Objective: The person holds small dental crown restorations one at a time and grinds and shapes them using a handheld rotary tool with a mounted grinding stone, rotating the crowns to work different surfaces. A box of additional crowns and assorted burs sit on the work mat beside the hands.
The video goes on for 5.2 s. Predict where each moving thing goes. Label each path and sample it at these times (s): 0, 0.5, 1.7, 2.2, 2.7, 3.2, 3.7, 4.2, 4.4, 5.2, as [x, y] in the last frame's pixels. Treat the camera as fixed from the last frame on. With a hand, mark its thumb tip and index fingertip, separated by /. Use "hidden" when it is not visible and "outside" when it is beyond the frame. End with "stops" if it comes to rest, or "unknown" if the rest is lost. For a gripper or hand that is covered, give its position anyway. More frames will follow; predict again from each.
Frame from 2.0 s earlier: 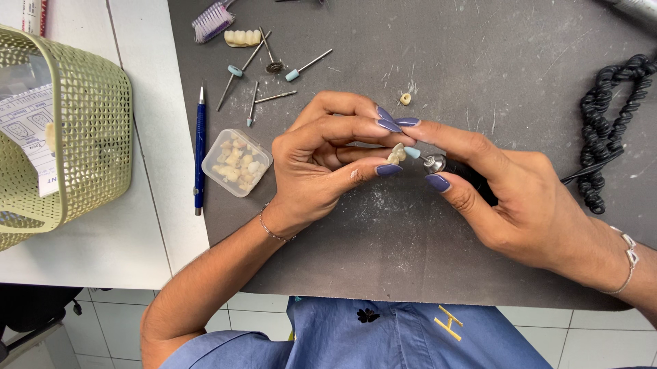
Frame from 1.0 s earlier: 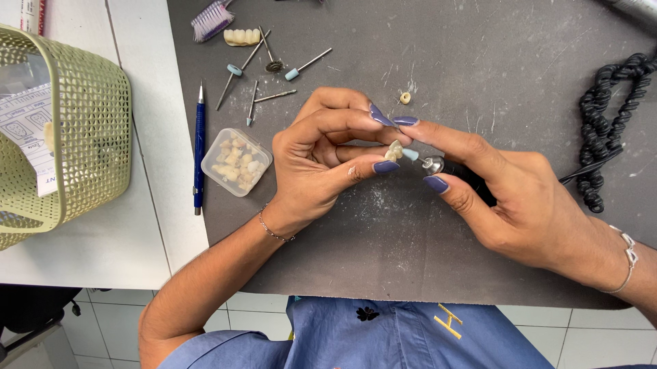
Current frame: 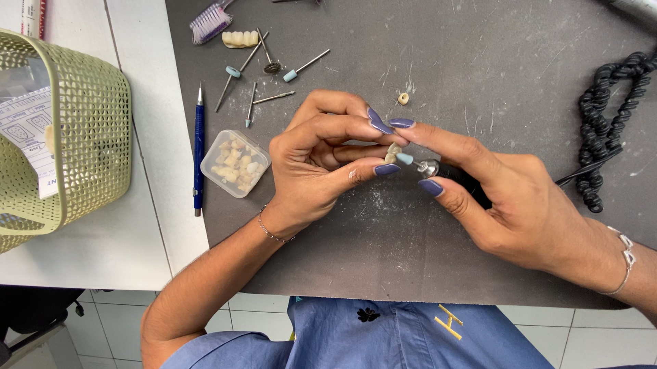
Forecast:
black rotary handpiece with blue grinding stone: [461, 179] [461, 179] [459, 179] [458, 180] [458, 177] [458, 175] [462, 171] [515, 151] [591, 95] [613, 97]
ivory multi-tooth dental crown: [392, 154] [392, 153] [394, 151] [394, 152] [391, 150] [391, 147] [390, 146] [504, 5] hidden hidden
left hand: [377, 165]/[374, 135] [378, 163]/[374, 133] [379, 159]/[376, 133] [377, 162]/[376, 130] [378, 160]/[375, 131] [378, 157]/[376, 131] [377, 157]/[375, 126] [343, 112]/[345, 91] [353, 114]/[358, 103] unknown
right hand: [433, 190]/[415, 127] [432, 190]/[416, 127] [434, 189]/[418, 127] [432, 188]/[419, 126] [431, 188]/[416, 127] [430, 186]/[418, 124] [435, 182]/[421, 120] [478, 103]/[458, 51] [544, 47]/[544, 17] [566, 61]/[570, 65]

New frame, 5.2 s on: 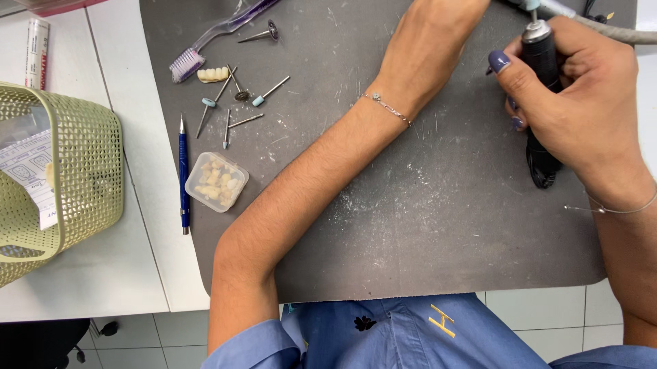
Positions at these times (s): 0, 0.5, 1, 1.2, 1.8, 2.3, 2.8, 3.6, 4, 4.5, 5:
black rotary handpiece with blue grinding stone: [542, 92] [464, 143] [422, 126] [426, 132] [418, 159] [415, 168] [413, 176] [413, 173] [413, 170] [415, 164] [415, 163]
ivory multi-tooth dental crown: hidden hidden [340, 141] [347, 136] [345, 133] [346, 139] [354, 150] [355, 145] stops
right hand: [498, 66]/[503, 69] [430, 148]/[428, 112] [389, 130]/[387, 106] [394, 139]/[392, 113] [391, 172]/[384, 115] [397, 180]/[375, 104] [394, 188]/[370, 125] [396, 185]/[373, 121] [394, 183]/[373, 123] [394, 175]/[373, 123] [393, 174]/[372, 122]

